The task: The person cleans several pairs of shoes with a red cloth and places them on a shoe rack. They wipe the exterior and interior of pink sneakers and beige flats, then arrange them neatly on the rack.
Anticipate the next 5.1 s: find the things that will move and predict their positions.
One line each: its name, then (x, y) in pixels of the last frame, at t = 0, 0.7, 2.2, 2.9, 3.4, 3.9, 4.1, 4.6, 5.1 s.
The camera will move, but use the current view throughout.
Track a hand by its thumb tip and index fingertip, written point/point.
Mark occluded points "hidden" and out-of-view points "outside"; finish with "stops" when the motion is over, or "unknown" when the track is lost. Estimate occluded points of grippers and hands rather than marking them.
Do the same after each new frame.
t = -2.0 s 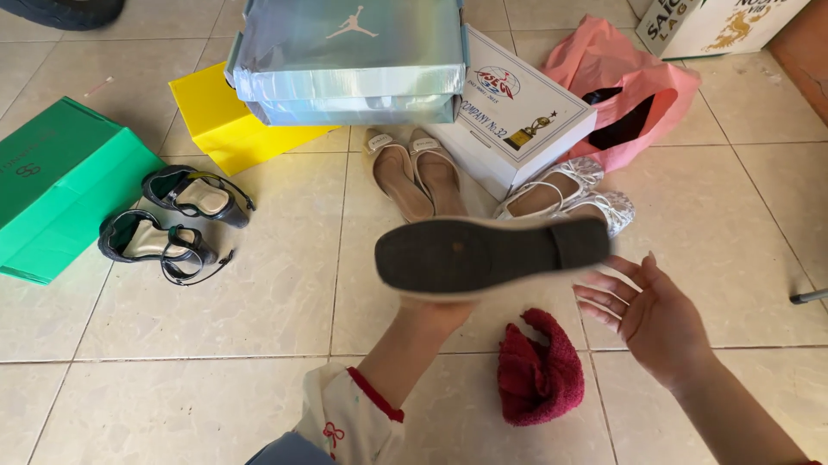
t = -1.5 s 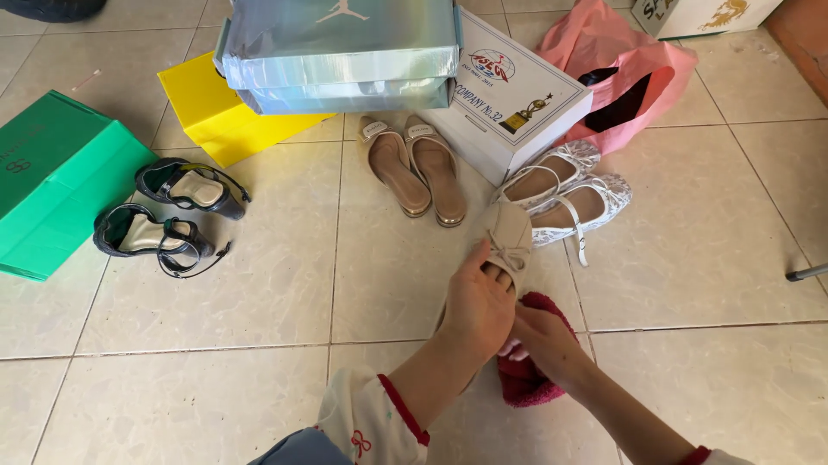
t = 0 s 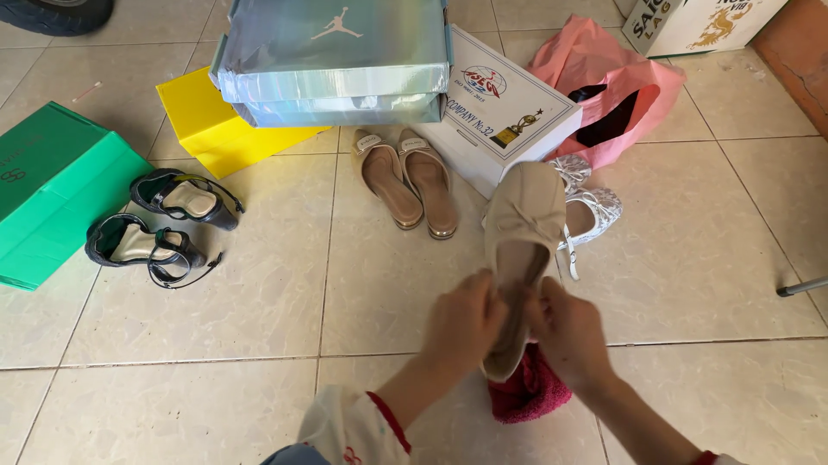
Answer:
beige ballet flat with bow: (517, 265) (520, 344) (480, 321) (466, 291) (463, 295) (469, 290) (476, 294) (463, 329) (545, 300)
left hand: (494, 292)/(483, 293) (468, 304)/(472, 286) (459, 288)/(439, 287) (494, 317)/(478, 291) (503, 327)/(474, 294) (497, 328)/(479, 300) (498, 319)/(480, 296) (446, 326)/(431, 314) (512, 305)/(512, 297)
right hand: (528, 296)/(540, 313) (533, 313)/(540, 309) (502, 295)/(519, 314) (489, 273)/(474, 252) (468, 266)/(462, 249) (506, 328)/(507, 300) (515, 341)/(509, 313) (491, 357)/(483, 336) (558, 317)/(544, 320)

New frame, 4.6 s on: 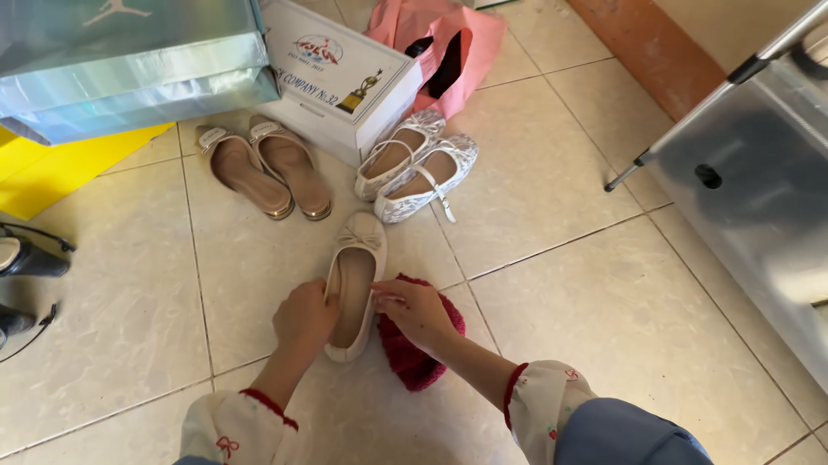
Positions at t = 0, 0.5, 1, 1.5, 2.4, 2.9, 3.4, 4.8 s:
beige ballet flat with bow: (353, 287) (412, 234) (660, 163) outside outside outside outside outside
left hand: (337, 290)/(320, 283) (375, 247)/(376, 240) (613, 173)/(607, 164) outside outside outside outside outside
right hand: (383, 304)/(373, 287) (423, 246)/(418, 254) (661, 179)/(636, 201) outside outside outside outside outside

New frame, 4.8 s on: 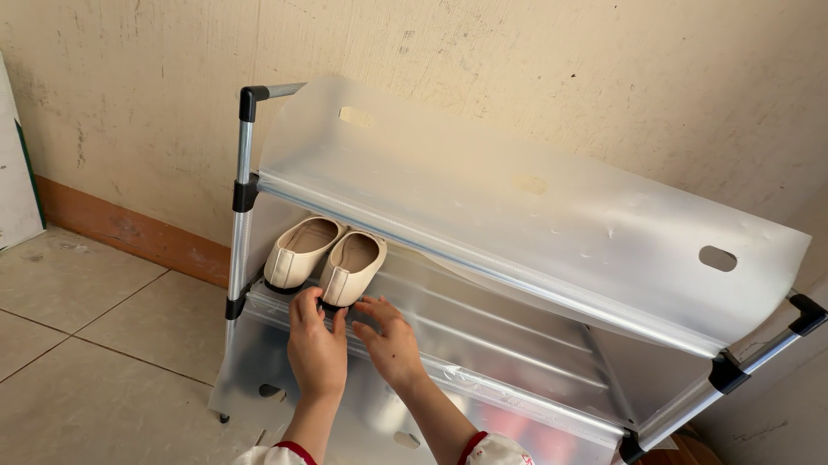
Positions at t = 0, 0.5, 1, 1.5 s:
left hand: (343, 310)/(322, 294) (347, 310)/(314, 284) (347, 310)/(318, 286) (327, 344)/(302, 306)
right hand: (357, 326)/(358, 304) (360, 316)/(371, 287) (357, 311)/(369, 281) (346, 321)/(366, 269)

